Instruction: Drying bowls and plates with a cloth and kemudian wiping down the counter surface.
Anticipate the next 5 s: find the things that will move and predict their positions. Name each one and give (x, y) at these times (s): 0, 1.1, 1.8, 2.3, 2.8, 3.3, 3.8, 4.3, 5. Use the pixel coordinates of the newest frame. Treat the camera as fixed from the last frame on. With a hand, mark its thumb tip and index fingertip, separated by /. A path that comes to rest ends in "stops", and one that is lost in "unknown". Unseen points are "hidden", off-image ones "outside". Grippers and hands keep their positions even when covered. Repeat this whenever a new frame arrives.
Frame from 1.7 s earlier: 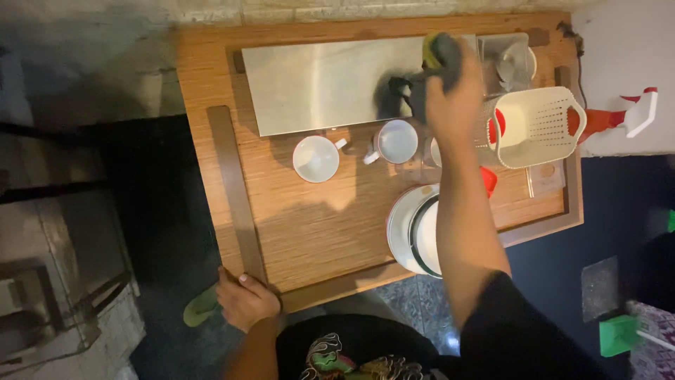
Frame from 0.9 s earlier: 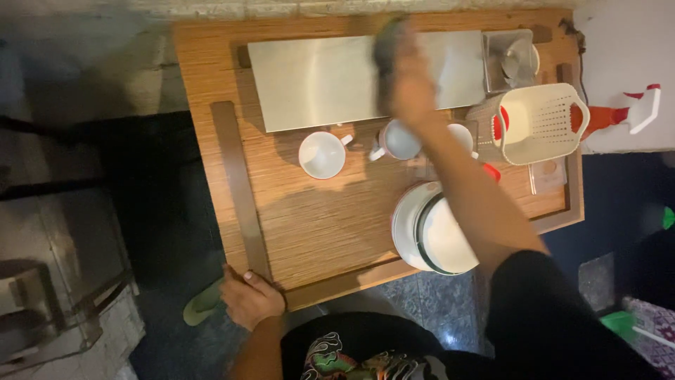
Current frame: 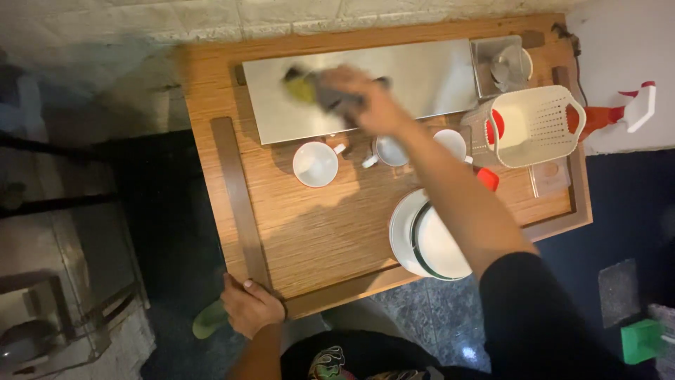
gray and yellow cloth: (322, 92) (305, 244) (294, 251) (271, 190) (276, 244) (262, 191) (264, 187) (340, 240) (361, 192)
left hand: (245, 281)/(223, 277) (253, 275)/(230, 269) (260, 262)/(236, 261) (258, 258)/(221, 254) (254, 257)/(219, 254) (253, 259)/(217, 255) (253, 253)/(220, 250) (259, 256)/(222, 253) (257, 260)/(219, 258)
right hand: (345, 110)/(324, 82) (312, 271)/(310, 245) (289, 269)/(300, 250) (250, 211)/(253, 180) (274, 270)/(266, 244) (256, 213)/(253, 191) (257, 206)/(251, 182) (333, 252)/(332, 231) (346, 208)/(358, 186)

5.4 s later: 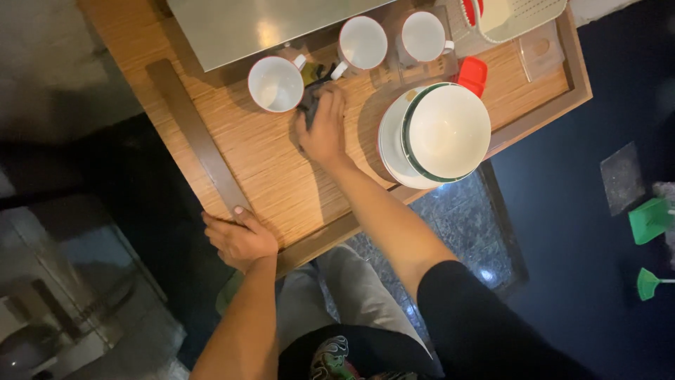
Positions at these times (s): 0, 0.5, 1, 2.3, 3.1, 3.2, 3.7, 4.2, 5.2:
gray and yellow cloth: (313, 93) (318, 91) (335, 163) (324, 174) (241, 138) (236, 128) (261, 166) (277, 205) (280, 217)
left hand: (239, 205)/(201, 214) (238, 207)/(201, 213) (239, 206)/(202, 213) (239, 211)/(199, 216) (238, 208)/(203, 213) (238, 208)/(202, 212) (234, 203)/(197, 206) (234, 204)/(198, 207) (256, 238)/(238, 215)
right hand: (302, 116)/(317, 90) (306, 129)/(312, 100) (320, 203)/(331, 169) (307, 226)/(315, 179) (253, 199)/(234, 168) (243, 185)/(226, 151) (283, 213)/(261, 188) (297, 244)/(276, 226) (309, 222)/(294, 188)

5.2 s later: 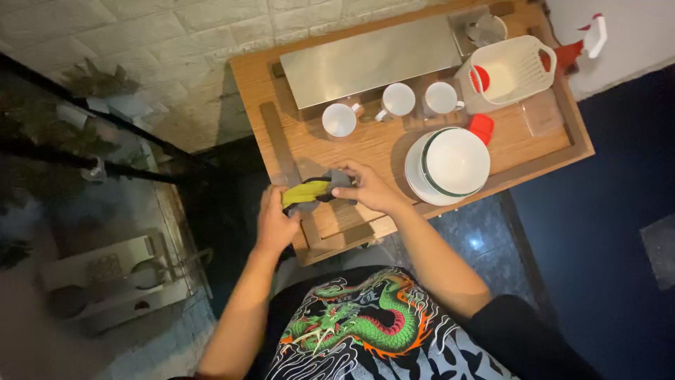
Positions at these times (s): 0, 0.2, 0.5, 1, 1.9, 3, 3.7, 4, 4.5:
gray and yellow cloth: (315, 191) (327, 194) (349, 193) (347, 212) (346, 189) (336, 219) (422, 206) (461, 192) (528, 172)
left hand: (298, 207)/(287, 186) (302, 212)/(296, 187) (317, 215)/(319, 193) (342, 249)/(340, 221) (346, 217)/(346, 211) (335, 254)/(331, 226) (421, 238)/(424, 211) (456, 219)/(453, 192) (530, 198)/(525, 171)
right hand: (334, 194)/(327, 170) (348, 195)/(344, 174) (373, 199)/(367, 177) (344, 241)/(349, 213) (357, 208)/(349, 194) (370, 241)/(346, 218) (451, 228)/(445, 204) (480, 209)/(479, 187) (540, 184)/(545, 163)

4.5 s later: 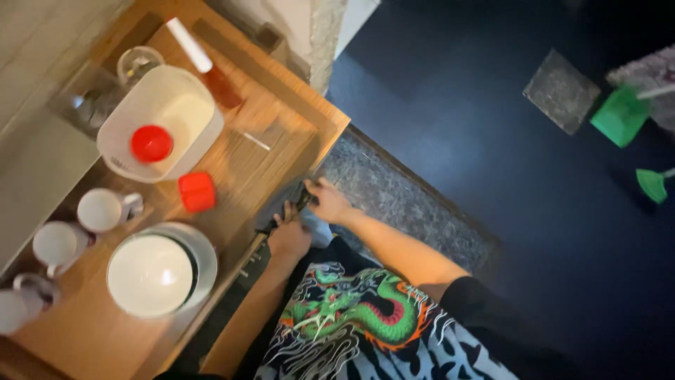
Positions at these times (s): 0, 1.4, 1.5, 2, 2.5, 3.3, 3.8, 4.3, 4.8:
gray and yellow cloth: (289, 207) (296, 107) (291, 104) (312, 144) (276, 73) (312, 115) (259, 47) (311, 107) (247, 37)
clear plastic lid: (256, 151) (256, 151) (256, 151) (248, 156) (260, 177) (261, 183) (262, 175) (265, 178) (262, 171)
left hand: (304, 232)/(289, 204) (320, 192)/(312, 182) (316, 197)/(307, 187) (292, 183)/(275, 161) (288, 203)/(282, 187) (296, 190)/(284, 181) (301, 183)/(292, 177) stops
right hand: (308, 209)/(302, 182) (293, 134)/(280, 103) (289, 131)/(276, 99) (318, 161)/(303, 138) (279, 106)/(264, 68) (313, 131)/(294, 117) (246, 67)/(229, 35) (299, 117)/(287, 88) (234, 56)/(218, 23)

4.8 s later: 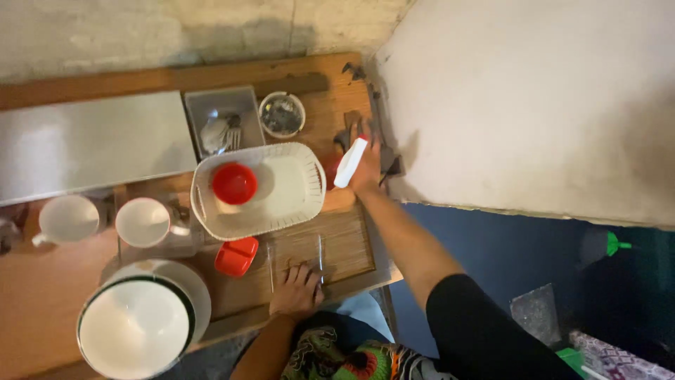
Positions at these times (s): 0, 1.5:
gray and yellow cloth: (369, 153) (374, 214)
right hand: (347, 156)/(356, 128) (357, 213)/(366, 187)

